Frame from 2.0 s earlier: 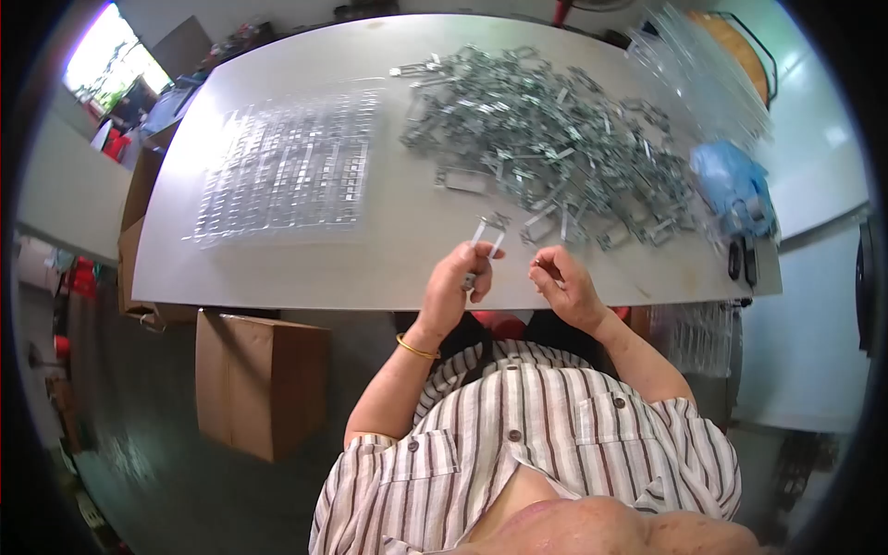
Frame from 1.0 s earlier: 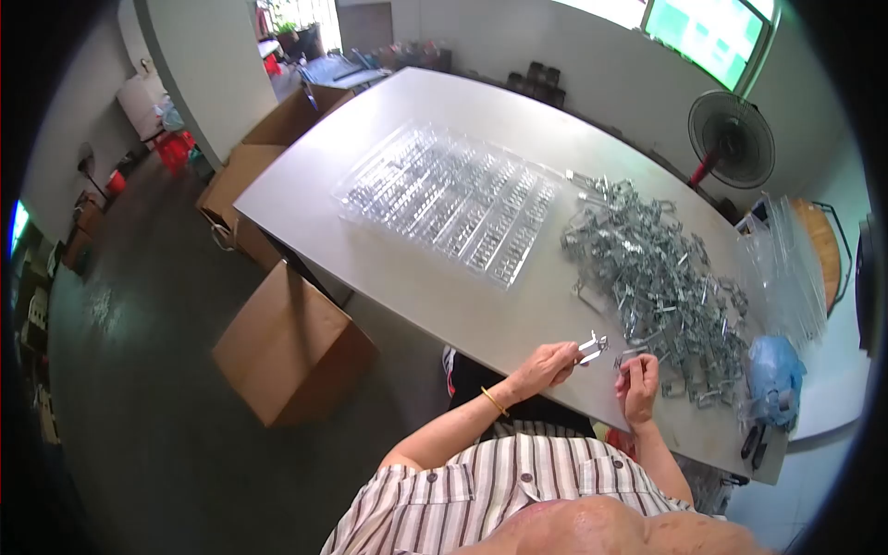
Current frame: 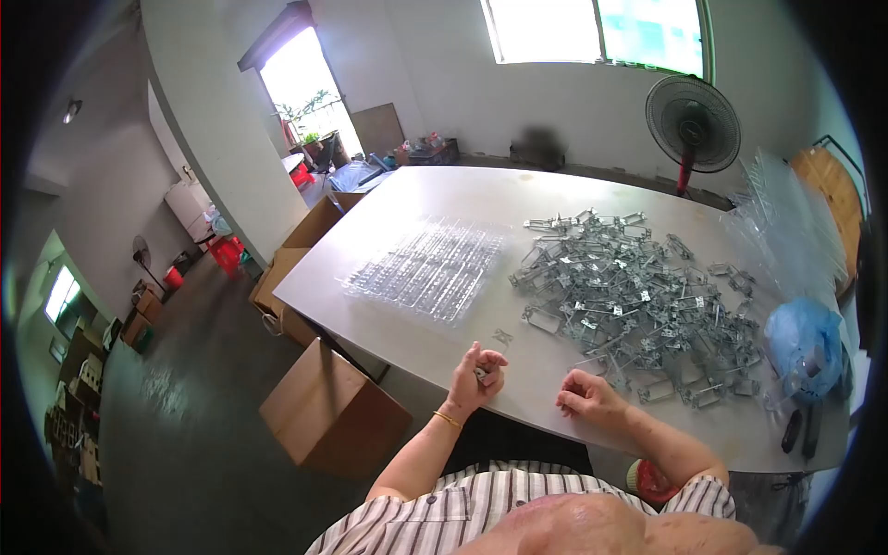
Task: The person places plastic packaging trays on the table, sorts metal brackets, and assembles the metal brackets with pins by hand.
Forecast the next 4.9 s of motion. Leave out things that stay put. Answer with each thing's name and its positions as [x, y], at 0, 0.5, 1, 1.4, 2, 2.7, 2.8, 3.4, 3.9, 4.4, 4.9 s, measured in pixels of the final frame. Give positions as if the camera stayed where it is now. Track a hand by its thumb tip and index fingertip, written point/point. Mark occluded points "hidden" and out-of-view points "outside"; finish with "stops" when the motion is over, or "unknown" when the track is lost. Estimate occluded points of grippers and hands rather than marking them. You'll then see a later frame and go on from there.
metal bracket: [493, 354] [501, 361] [497, 357] [498, 359] [505, 368] [563, 348] [583, 340] [619, 334] [601, 315] [604, 318] [605, 325]
thin metal pin: hidden hidden hidden hidden hidden [615, 350] [635, 334] [648, 305] [621, 300] [626, 302] [624, 307]
left hand: [474, 343]/[503, 362] [479, 349]/[503, 368] [476, 344]/[500, 365] [478, 345]/[503, 368] [484, 352]/[505, 376] [555, 316]/[583, 343] [580, 308]/[607, 339] [607, 314]/[625, 343] [590, 304]/[608, 330] [593, 308]/[610, 331] [597, 318]/[609, 332]
right hand: [561, 397]/[563, 396] [565, 396]/[565, 394] [570, 402]/[569, 404] [572, 411]/[571, 412] [572, 393]/[572, 397] [619, 353]/[621, 346] [643, 338]/[648, 329] [645, 314]/[659, 305] [619, 309]/[629, 299] [623, 311]/[634, 301] [621, 311]/[630, 314]

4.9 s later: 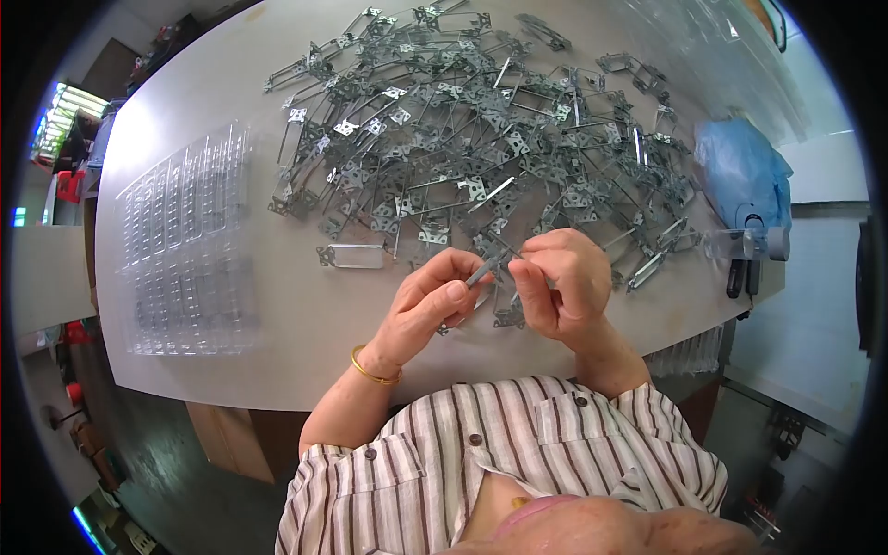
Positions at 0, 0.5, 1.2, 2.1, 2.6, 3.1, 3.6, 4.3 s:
metal bracket: [475, 277] [464, 275] [463, 276] [472, 277] [483, 300] [462, 273] stops
thin metal pin: [509, 250] [508, 238] [540, 225] [503, 242] [510, 249] [519, 256] [501, 254] [511, 237]
left hand: [456, 283]/[485, 275] [471, 286]/[474, 263] [459, 281]/[473, 272] [462, 288]/[470, 270] [473, 312]/[481, 292] [442, 272]/[477, 281] [447, 273]/[476, 273] [416, 276]/[464, 229]
right hand: [505, 260]/[528, 266] [516, 248]/[507, 236] [540, 237]/[540, 232] [511, 250]/[497, 234] [509, 253]/[503, 269] [545, 250]/[548, 239] [499, 260]/[510, 255] [515, 254]/[519, 240]

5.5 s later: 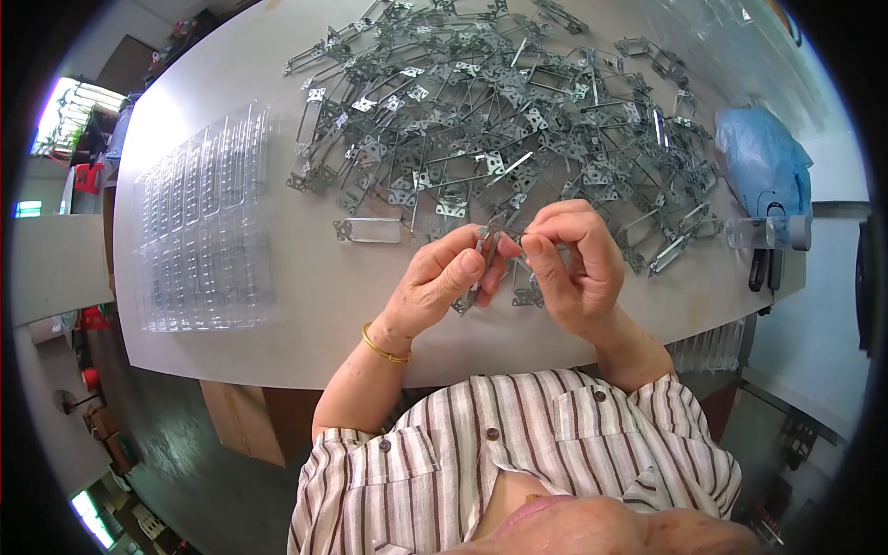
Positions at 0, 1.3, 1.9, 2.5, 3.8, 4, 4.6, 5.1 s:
metal bracket: [486, 254] [477, 239] [478, 237] [492, 265] [472, 261] [479, 264] [499, 240] [509, 249]
thin metal pin: [516, 239] [518, 216] [507, 226] hidden [513, 240] [509, 243] [529, 221] [570, 211]
left hand: [473, 251]/[512, 247] [468, 241]/[500, 232] [473, 245]/[499, 232] [495, 279]/[505, 258] [459, 237]/[501, 253] [472, 250]/[500, 261] [488, 258]/[495, 236] [437, 223]/[463, 203]
right hand: [526, 244]/[535, 235] [536, 219]/[533, 215] [517, 234]/[518, 226] [527, 224]/[506, 244] [518, 251]/[531, 242] [507, 250]/[523, 246] [537, 230]/[531, 228] [577, 233]/[558, 224]

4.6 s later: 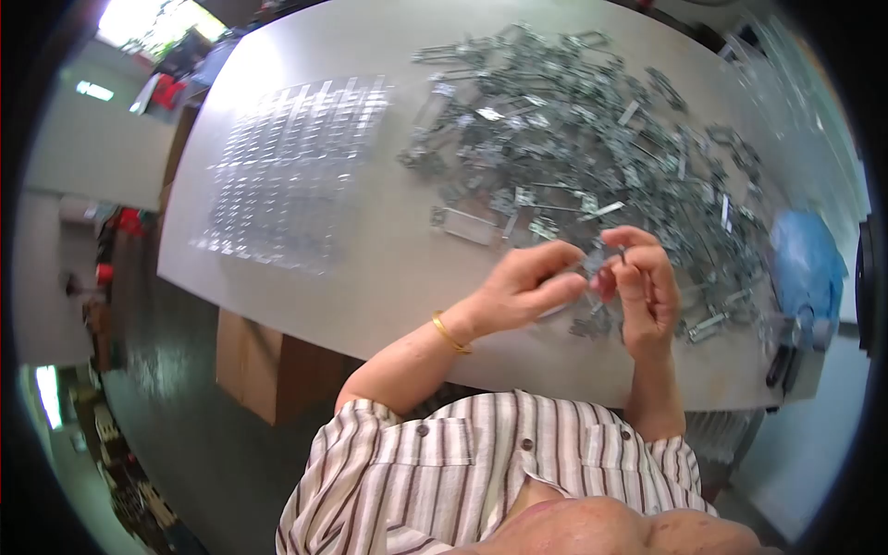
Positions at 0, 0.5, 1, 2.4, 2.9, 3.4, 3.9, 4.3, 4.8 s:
metal bracket: [583, 268] [594, 275] [595, 281] [199, 205] [207, 207] stops
thin metal pin: [622, 255] [655, 256] hidden [434, 365] [432, 361] [433, 361] [432, 361] [432, 361] [428, 369]
left hand: [575, 278]/[582, 263] [547, 234]/[568, 226] [561, 307]/[567, 289] [196, 216]/[194, 217] [200, 218]/[200, 216] [196, 224]/[200, 216] [195, 224]/[199, 218] [194, 225]/[199, 218] [198, 181]/[195, 172]
right hand: [626, 264]/[621, 261] [657, 274]/[642, 264] [663, 284]/[650, 275] [440, 372]/[441, 373] [437, 367]/[440, 368] [441, 367]/[443, 368] [441, 366]/[443, 368] [440, 367]/[443, 369] [438, 375]/[441, 373]

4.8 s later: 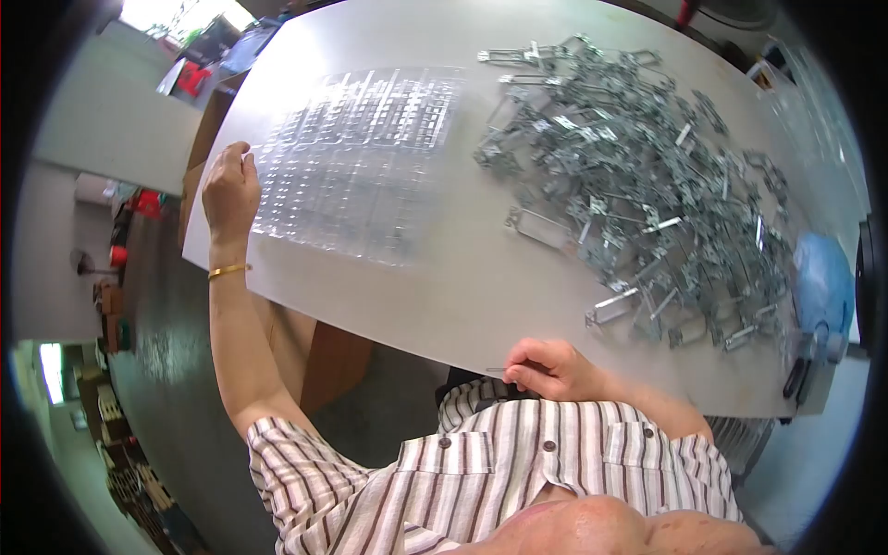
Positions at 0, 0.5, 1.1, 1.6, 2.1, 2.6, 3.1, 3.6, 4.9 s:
thin metal pin: [501, 369] hidden hidden hidden hidden hidden [647, 334] hidden [685, 272]
metal bracket: [613, 307] [613, 307] [613, 307] [619, 304] [665, 295] [665, 278] [652, 247] [644, 250] [639, 260]
left hand: [249, 155]/[247, 145] [624, 467]/[695, 548] [650, 384]/[687, 383] [614, 311]/[606, 303] [651, 311]/[656, 309] [656, 284]/[651, 282] [637, 262]/[631, 266] [644, 267]/[639, 268] [628, 251]/[631, 265]
right hand: [511, 376]/[514, 374] [544, 400]/[543, 391] [581, 420]/[585, 409] [592, 414]/[586, 406] [594, 407]/[588, 401] [591, 405]/[588, 397] [649, 349]/[657, 345] [701, 312]/[696, 309] [674, 297]/[685, 293]

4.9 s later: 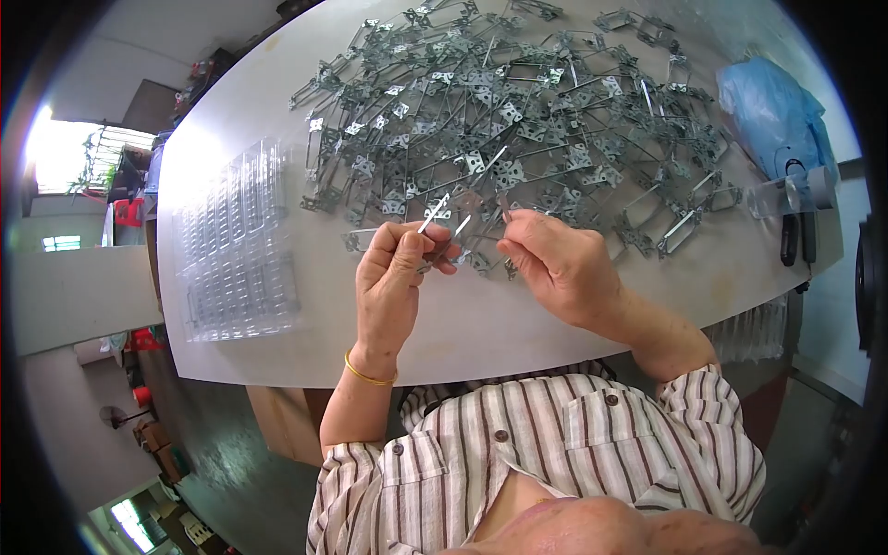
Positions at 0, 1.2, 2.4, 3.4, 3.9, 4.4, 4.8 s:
thin metal pin: [505, 212] [519, 215] [500, 230] [501, 234] [499, 233] [535, 249] [514, 242]
metal bracket: [444, 229] [463, 233] [474, 249] [462, 241] [469, 262] [490, 293] [473, 262]
left hand: [408, 235]/[428, 243] [444, 228]/[464, 253] [478, 276]/[478, 277] [448, 245]/[463, 261] [465, 274]/[470, 278] [483, 297]/[487, 307] [452, 255]/[471, 279]
right hand: [505, 247]/[516, 237] [523, 228]/[527, 225] [512, 242]/[504, 239] [511, 237]/[510, 237] [510, 236]/[496, 230] [530, 214]/[530, 227] [521, 256]/[533, 249]

